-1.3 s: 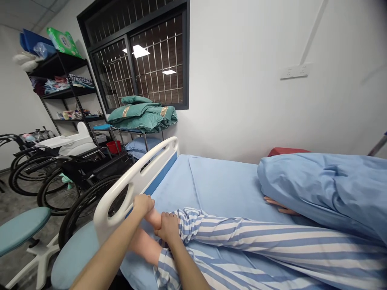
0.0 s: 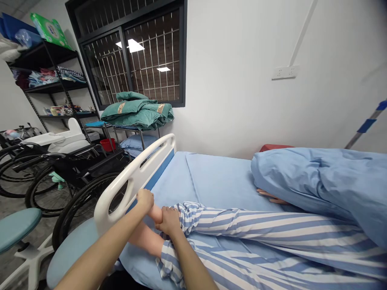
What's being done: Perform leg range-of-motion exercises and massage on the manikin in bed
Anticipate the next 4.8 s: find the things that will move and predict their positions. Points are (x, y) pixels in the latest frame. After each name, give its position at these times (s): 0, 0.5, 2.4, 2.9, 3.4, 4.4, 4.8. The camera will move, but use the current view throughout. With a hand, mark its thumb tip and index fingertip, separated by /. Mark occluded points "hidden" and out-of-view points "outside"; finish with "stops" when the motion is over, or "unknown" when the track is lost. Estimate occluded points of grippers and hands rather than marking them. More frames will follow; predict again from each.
left hand: (150, 200)/(149, 201) (155, 210)/(157, 207) (143, 207)/(139, 211) (133, 212)/(134, 215) (146, 210)/(143, 214) (136, 212)/(134, 216) (146, 212)/(141, 218)
right hand: (156, 227)/(163, 214) (157, 227)/(162, 213) (144, 254)/(153, 233) stops

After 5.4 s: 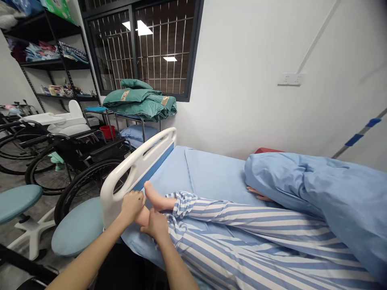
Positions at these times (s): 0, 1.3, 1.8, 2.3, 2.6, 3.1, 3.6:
manikin foot: (155, 198) (151, 193) (153, 188) stops
right hand: (143, 231)/(151, 215) (155, 208)/(158, 199) (156, 204)/(161, 195) stops

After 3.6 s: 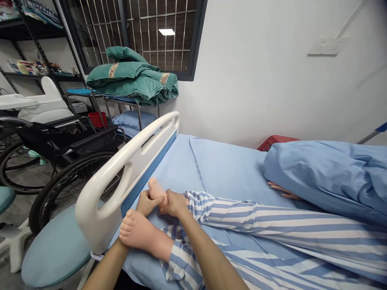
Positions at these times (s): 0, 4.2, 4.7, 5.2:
manikin foot: (157, 191) (161, 199) stops
right hand: (161, 213)/(168, 198) (153, 267)/(155, 233) (149, 270)/(158, 234) (150, 268)/(158, 233)

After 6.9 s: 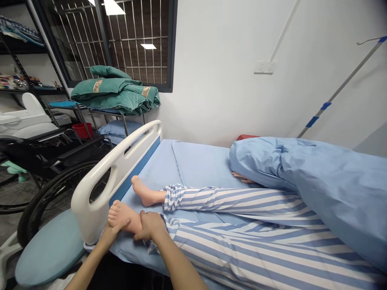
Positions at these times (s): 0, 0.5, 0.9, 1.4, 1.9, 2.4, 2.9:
right hand: (134, 241)/(142, 218) (138, 238)/(142, 218) (135, 239)/(142, 218) (134, 243)/(142, 218) (142, 215)/(143, 208) (169, 196)/(168, 192) (143, 183)/(142, 183)

